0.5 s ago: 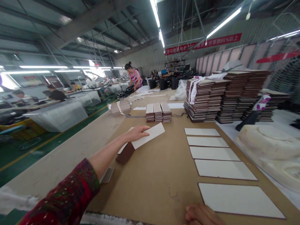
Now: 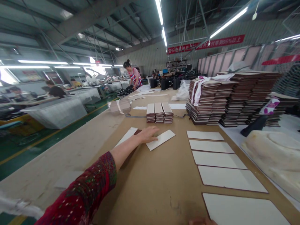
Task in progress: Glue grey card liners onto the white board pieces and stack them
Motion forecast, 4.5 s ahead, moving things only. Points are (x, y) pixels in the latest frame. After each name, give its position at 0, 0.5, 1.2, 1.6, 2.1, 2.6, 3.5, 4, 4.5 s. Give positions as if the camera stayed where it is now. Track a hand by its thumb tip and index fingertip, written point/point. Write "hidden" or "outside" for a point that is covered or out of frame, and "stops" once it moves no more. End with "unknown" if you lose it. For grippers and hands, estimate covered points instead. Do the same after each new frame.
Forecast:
white board piece with brown back: (161, 139) (154, 146) (152, 140) stops
white board piece with brown back: (138, 132) (138, 132) (138, 132) (131, 146) (132, 145) (123, 150) (123, 153) (128, 173) (134, 166)
white board piece with brown back: hidden hidden hidden hidden hidden (121, 143) (84, 187) (100, 192) (108, 191)
left hand: (159, 139)/(161, 131) (128, 147)/(128, 140) (124, 141)/(123, 138) (126, 139)/(125, 138) (125, 136)/(125, 136) unknown

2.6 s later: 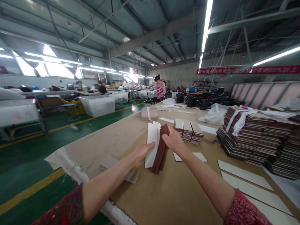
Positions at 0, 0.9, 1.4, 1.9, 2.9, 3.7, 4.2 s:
white board piece with brown back: (163, 156) (158, 159) (164, 180) (171, 176) (184, 166) (191, 165) (191, 165)
white board piece with brown back: (159, 149) (128, 175) (136, 187) (140, 189) (154, 188) (175, 185) (184, 175)
white board piece with brown back: hidden hidden hidden hidden hidden (143, 196) (154, 198)
right hand: (163, 135)/(163, 132) (159, 158)/(159, 156) (163, 209)/(159, 193) unknown

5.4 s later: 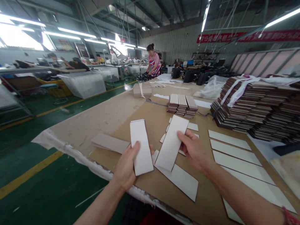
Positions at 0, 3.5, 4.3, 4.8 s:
white board piece with brown back: (172, 143) (187, 191) stops
white board piece with brown back: (142, 147) (274, 126) outside outside
white board piece with brown back: (251, 211) (251, 211) outside outside
right hand: (176, 132)/(174, 132) (278, 120)/(272, 114) outside outside

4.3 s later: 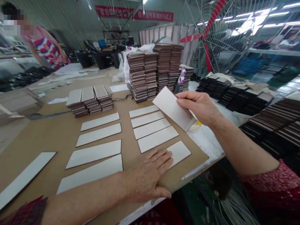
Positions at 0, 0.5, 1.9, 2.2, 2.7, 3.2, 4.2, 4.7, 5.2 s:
white board piece with brown back: (174, 109) (170, 124) (163, 151) (164, 149) (165, 149) (165, 149) (165, 152) (157, 150) (157, 150)
white board piece with brown back: (26, 178) (26, 178) (26, 178) (26, 178) (26, 178) (26, 178) (26, 178) (7, 181) (13, 157)
white board piece with brown back: (174, 154) (178, 161) (169, 170) (169, 170) (167, 172) (166, 174) (166, 176) (144, 174) (144, 174)
left hand: (173, 199)/(173, 160) (172, 198)/(175, 165) (143, 140)/(147, 130) (151, 163)/(157, 151) (153, 164)/(157, 152) (152, 162)/(156, 153) (144, 165)/(149, 151) (26, 186)/(21, 176) (6, 167)/(25, 160)
right hand: (177, 102)/(173, 99) (170, 116)/(165, 115) (160, 137)/(156, 139) (182, 148)/(179, 148) (188, 174)/(182, 166) (184, 161)/(183, 157) (187, 166)/(187, 163) unknown

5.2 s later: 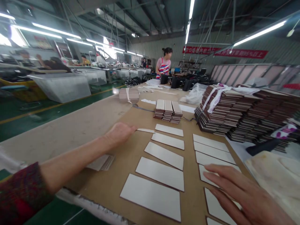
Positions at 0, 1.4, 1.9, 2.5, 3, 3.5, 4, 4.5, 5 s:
white board piece with brown back: (168, 141) (172, 146) (173, 147) (165, 145) stops
white board piece with brown back: (141, 131) (185, 127) (170, 127) stops
left hand: (132, 132)/(135, 133) (177, 149)/(175, 136) (172, 141)/(172, 133) (162, 129)/(161, 126) (150, 144)/(154, 141) (147, 151)/(152, 144) (141, 168)/(147, 157) (138, 171)/(144, 160) (151, 148)/(153, 140)

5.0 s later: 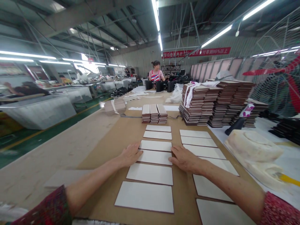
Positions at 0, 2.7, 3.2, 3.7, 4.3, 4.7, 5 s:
yellow glue brush: (288, 180) outside outside outside outside outside outside
right hand: (170, 158)/(172, 155) outside outside outside outside outside outside

